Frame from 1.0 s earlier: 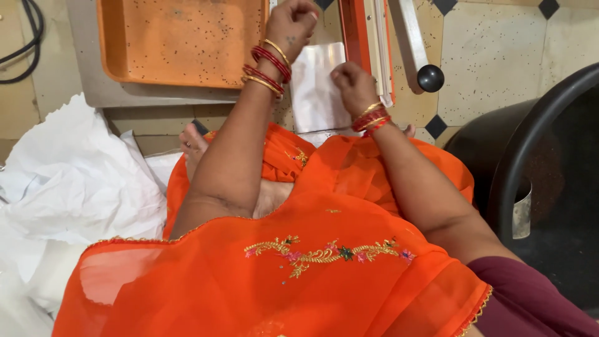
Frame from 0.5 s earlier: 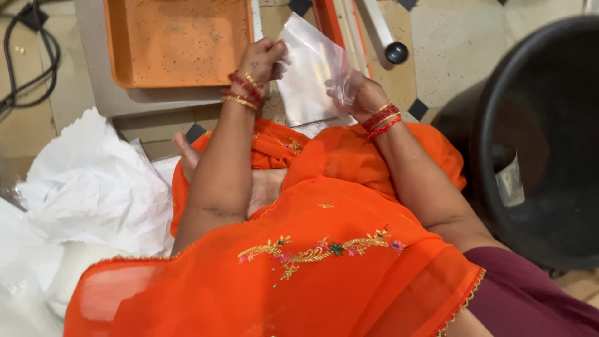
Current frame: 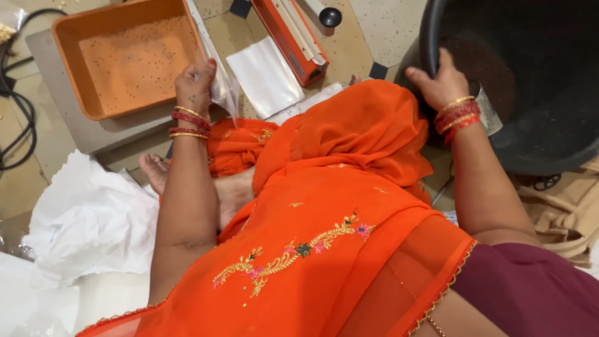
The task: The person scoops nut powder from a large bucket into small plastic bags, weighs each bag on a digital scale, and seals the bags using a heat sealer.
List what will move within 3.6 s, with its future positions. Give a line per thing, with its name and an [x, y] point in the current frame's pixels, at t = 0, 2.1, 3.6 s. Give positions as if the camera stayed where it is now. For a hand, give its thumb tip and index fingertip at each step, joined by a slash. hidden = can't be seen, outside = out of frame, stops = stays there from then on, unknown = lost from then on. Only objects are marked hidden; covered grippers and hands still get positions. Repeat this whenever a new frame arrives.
small clear plastic bag: [221, 82] [245, 85] hidden
steel mug: [487, 112] [463, 79] [489, 24]
large black bucket: [515, 80] [488, 54] [488, 54]
left hand: [213, 60]/[209, 76] [234, 112]/[240, 85] [239, 103]/[246, 80]
right hand: [413, 69]/[445, 43] [453, 96]/[456, 90] [553, 22]/[550, 40]

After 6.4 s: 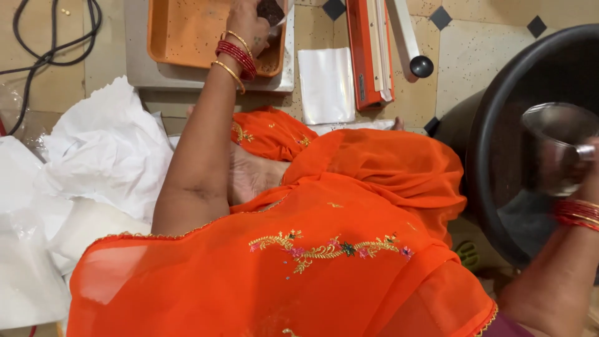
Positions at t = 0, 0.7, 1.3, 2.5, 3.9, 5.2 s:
small clear plastic bag: [272, 15] [257, 63] stops
steel mug: [556, 148] [578, 131] [333, 39] [315, 23] [312, 26] [578, 144]
left hand: [259, 21]/outside [350, 138]/[349, 119] [351, 142]/[347, 137] [352, 145]/[348, 141] [352, 145]/[348, 142] [346, 137]/[344, 132]
right hand: [592, 142]/[567, 141] outside [348, 54]/[360, 48] [310, 46]/[332, 42] [305, 49]/[325, 40] outside

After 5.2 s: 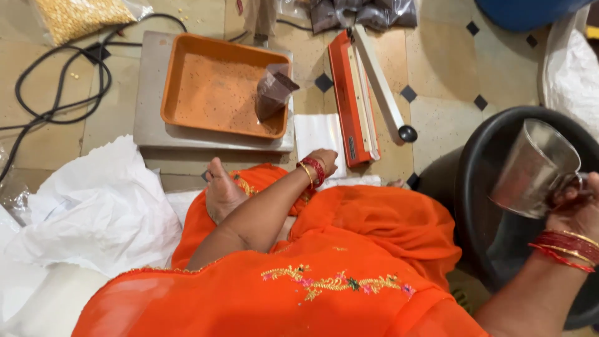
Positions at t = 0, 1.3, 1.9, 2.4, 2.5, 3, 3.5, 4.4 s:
small clear plastic bag: [274, 94] [280, 69] [358, 122] [334, 132] [336, 130] [331, 132] stops
steel mug: [533, 170] [478, 231] stops
left hand: [336, 166]/[333, 162] [271, 75]/[270, 70] [351, 106]/[351, 106] [324, 106]/[324, 109] [323, 108]/[323, 112] stops
right hand: [589, 184]/[584, 194] [338, 164]/[338, 163] [369, 125]/[363, 111] [354, 136]/[352, 138] [355, 137]/[352, 139] [349, 135]/[351, 135] [333, 128]/[335, 126] [334, 132]/[339, 128]

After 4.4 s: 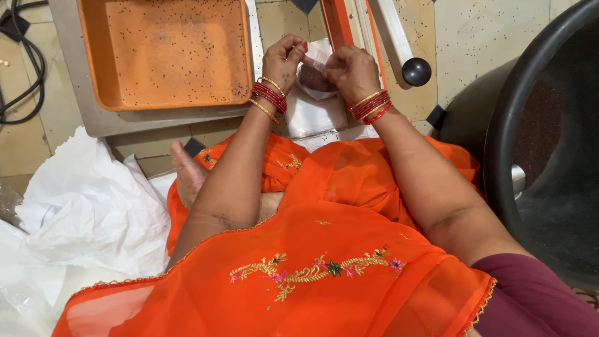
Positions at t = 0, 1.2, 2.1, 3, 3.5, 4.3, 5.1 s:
small clear plastic bag: [316, 76] [333, 64] stops
left hand: [304, 44]/[306, 48] [323, 64]/[325, 78] [324, 59]/[317, 63] stops
right hand: [325, 74]/[331, 66] [357, 48]/[362, 50] [375, 53]/[375, 53] [373, 50]/[374, 50] [374, 51]/[373, 49] [369, 54]/[367, 48] [408, 34]/[402, 15]

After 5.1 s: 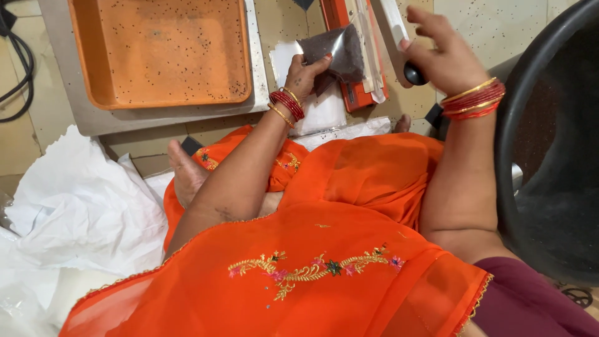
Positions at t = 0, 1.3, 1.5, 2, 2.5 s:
left hand: [328, 57]/[317, 56] [321, 44]/[316, 45] [323, 44]/[319, 40] [324, 50]/[307, 36] [325, 54]/[305, 29]
right hand: [414, 29]/[408, 9] [394, 33]/[395, 39] [396, 32]/[396, 38] [390, 46]/[398, 29] [362, 52]/[331, 67]

